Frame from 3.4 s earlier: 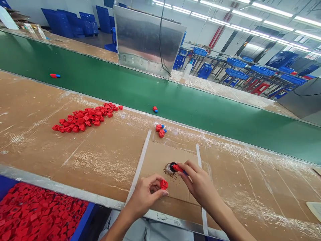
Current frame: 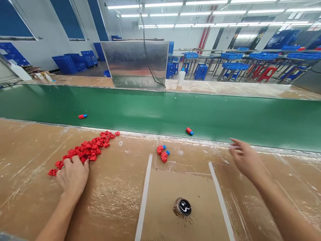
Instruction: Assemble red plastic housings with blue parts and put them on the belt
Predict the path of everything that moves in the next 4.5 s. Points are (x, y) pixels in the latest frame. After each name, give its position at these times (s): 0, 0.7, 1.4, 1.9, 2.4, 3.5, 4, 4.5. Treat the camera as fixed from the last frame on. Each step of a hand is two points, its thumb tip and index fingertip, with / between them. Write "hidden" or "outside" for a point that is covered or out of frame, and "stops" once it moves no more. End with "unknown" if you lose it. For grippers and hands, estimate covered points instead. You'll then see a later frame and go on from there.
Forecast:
red housing with blue tip: (189, 131) (210, 160) outside (220, 222) (197, 226) (199, 233) outside outside
small red square cap: hidden (111, 203) (169, 235) (178, 237) (176, 235) outside outside outside
left hand: (87, 160)/(77, 162) (111, 202)/(114, 194) outside/(176, 225) outside/(181, 237) outside/(179, 236) outside outside outside
right hand: (219, 142)/(220, 138) (208, 158)/(207, 152) (260, 240)/(248, 222) (220, 220)/(215, 204) (200, 221)/(195, 215) (201, 225)/(195, 217) outside outside

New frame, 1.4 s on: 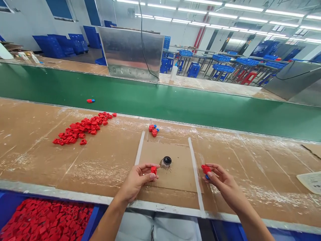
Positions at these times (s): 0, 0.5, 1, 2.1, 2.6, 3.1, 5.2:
red housing with blue tip: (206, 171) (177, 154) (156, 157) (146, 160) (153, 176) (147, 182) outside
small red square cap: (153, 171) (159, 174) (158, 174) (160, 181) (161, 182) (159, 184) (284, 214)
left hand: (158, 175)/(158, 167) (163, 179)/(162, 175) (162, 179)/(160, 176) (164, 187)/(161, 181) (165, 188)/(163, 181) (164, 189)/(165, 185) unknown
right hand: (208, 171)/(205, 166) (187, 161)/(186, 155) (174, 163)/(171, 161) (175, 163)/(172, 161) (169, 182)/(164, 178) (167, 186)/(162, 186) (302, 226)/(293, 218)

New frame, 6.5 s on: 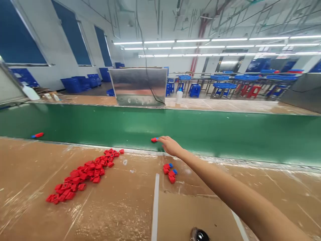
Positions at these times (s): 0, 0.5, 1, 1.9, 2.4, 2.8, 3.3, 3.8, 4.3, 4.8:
red housing with blue tip: (155, 140) (181, 159) hidden hidden hidden hidden outside outside outside outside
right hand: (162, 146)/(158, 143) (180, 150)/(181, 148) outside/(228, 233) outside outside outside outside outside outside outside

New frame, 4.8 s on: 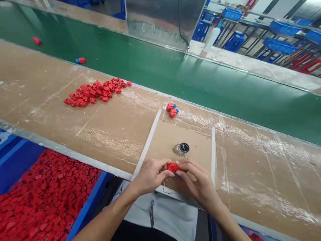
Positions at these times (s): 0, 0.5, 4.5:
pile of red square caps: (96, 92) (96, 92) (125, 126)
left hand: (172, 172)/(176, 172) (173, 171)/(177, 170) (122, 102)/(125, 103)

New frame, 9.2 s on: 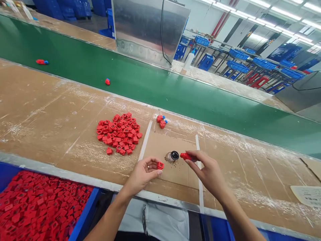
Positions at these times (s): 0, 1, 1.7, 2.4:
red housing with blue tip: (186, 156) (181, 159) (182, 156) (170, 170)
left hand: (163, 172)/(162, 165) (164, 175)/(165, 165) (165, 175)/(165, 169) (167, 178)/(169, 170)
right hand: (187, 160)/(185, 154) (179, 159)/(177, 157) (181, 158)/(178, 154) (171, 174)/(168, 167)

